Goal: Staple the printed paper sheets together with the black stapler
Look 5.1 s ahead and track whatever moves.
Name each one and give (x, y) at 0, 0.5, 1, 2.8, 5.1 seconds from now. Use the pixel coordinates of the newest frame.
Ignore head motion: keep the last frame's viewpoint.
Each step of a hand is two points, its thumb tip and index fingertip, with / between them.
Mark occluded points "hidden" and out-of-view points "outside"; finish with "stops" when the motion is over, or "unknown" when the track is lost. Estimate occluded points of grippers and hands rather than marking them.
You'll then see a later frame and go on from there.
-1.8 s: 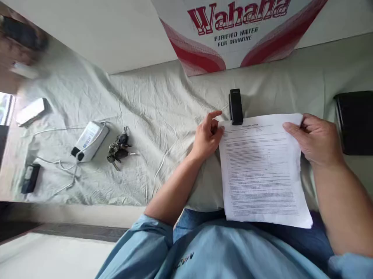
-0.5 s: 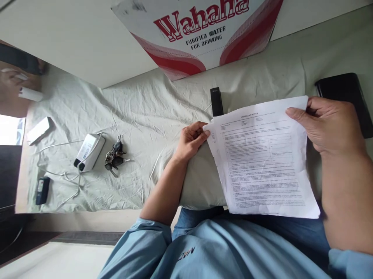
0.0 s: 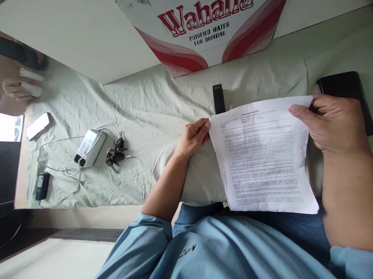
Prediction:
stack of printed paper sheets: (262, 157) (263, 159) (261, 159) (255, 158) (255, 99)
left hand: (216, 122)/(212, 132) (213, 131)/(215, 120) (214, 129)/(215, 119) (214, 124)/(211, 128) (197, 118)/(196, 127)
right hand: (280, 106)/(286, 110) (278, 109)/(285, 116) (275, 109)/(284, 117) (267, 116)/(272, 107) (274, 124)/(274, 107)

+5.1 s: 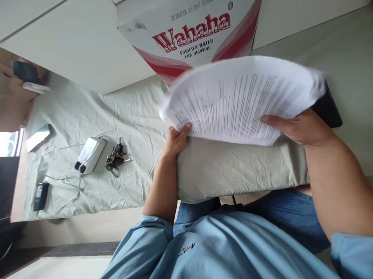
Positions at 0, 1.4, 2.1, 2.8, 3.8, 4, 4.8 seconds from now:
stack of printed paper sheets: (239, 101) (248, 157) (252, 155) (250, 150) (247, 142) stops
left hand: (190, 120)/(190, 129) (203, 119)/(206, 117) (211, 119)/(213, 110) (189, 110)/(202, 130) (201, 114)/(197, 130) (202, 116)/(198, 131) (202, 117)/(201, 130)
right hand: (256, 121)/(256, 106) (255, 115)/(257, 123) (259, 114)/(258, 119) (255, 109)/(263, 110) (262, 101)/(269, 102) (260, 101)/(267, 102) (266, 94)/(277, 95)

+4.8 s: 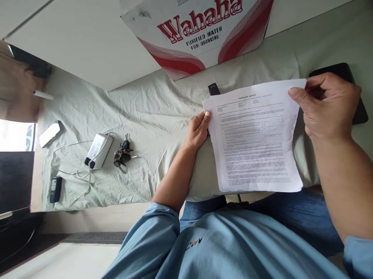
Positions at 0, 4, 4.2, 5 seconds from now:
stack of printed paper sheets: (254, 138) (266, 150) (266, 149) (262, 154)
left hand: (211, 113)/(208, 127) (211, 116)/(213, 115) (209, 113)/(212, 106) (219, 116)/(223, 107)

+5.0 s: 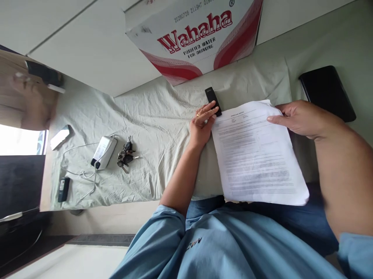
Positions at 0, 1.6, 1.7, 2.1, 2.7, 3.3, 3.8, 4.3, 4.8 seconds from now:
stack of printed paper sheets: (258, 153) (257, 136) (258, 135) (257, 136) (256, 135) (254, 138) stops
left hand: (215, 118)/(219, 109) (206, 111)/(205, 126) (205, 111)/(206, 125) (203, 109)/(205, 125) (202, 114)/(202, 129) (203, 112)/(203, 129) (204, 115)/(201, 130) stops
right hand: (259, 122)/(268, 126) (266, 101)/(278, 95) (268, 100)/(281, 95) (269, 100)/(277, 98) (273, 94)/(283, 96) (268, 100)/(276, 96) stops

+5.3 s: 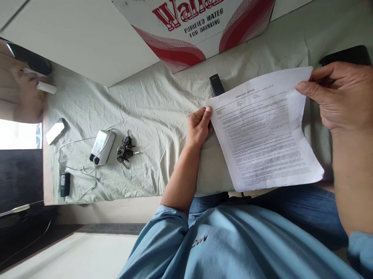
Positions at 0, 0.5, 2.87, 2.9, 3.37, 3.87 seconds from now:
stack of printed paper sheets: (262, 133) (261, 133) (232, 82) (235, 82) (254, 82) (260, 144)
right hand: (286, 83)/(298, 78) (282, 82)/(292, 81) (281, 113)/(278, 101) (280, 110)/(280, 98) (270, 119)/(265, 105) (284, 110)/(277, 87)

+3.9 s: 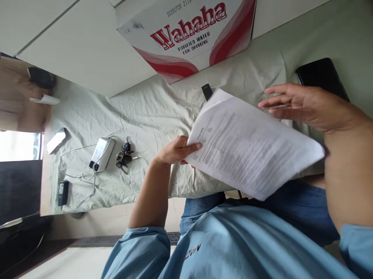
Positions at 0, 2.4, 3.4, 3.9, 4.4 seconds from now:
stack of printed paper sheets: (248, 144) (256, 143) (253, 133) (251, 131) (250, 132)
left hand: (206, 144)/(196, 160) (188, 103)/(200, 111) (197, 108)/(201, 123) (202, 110)/(202, 125) (201, 110)/(200, 126)
right hand: (265, 113)/(261, 93) (263, 103)/(271, 108) unknown

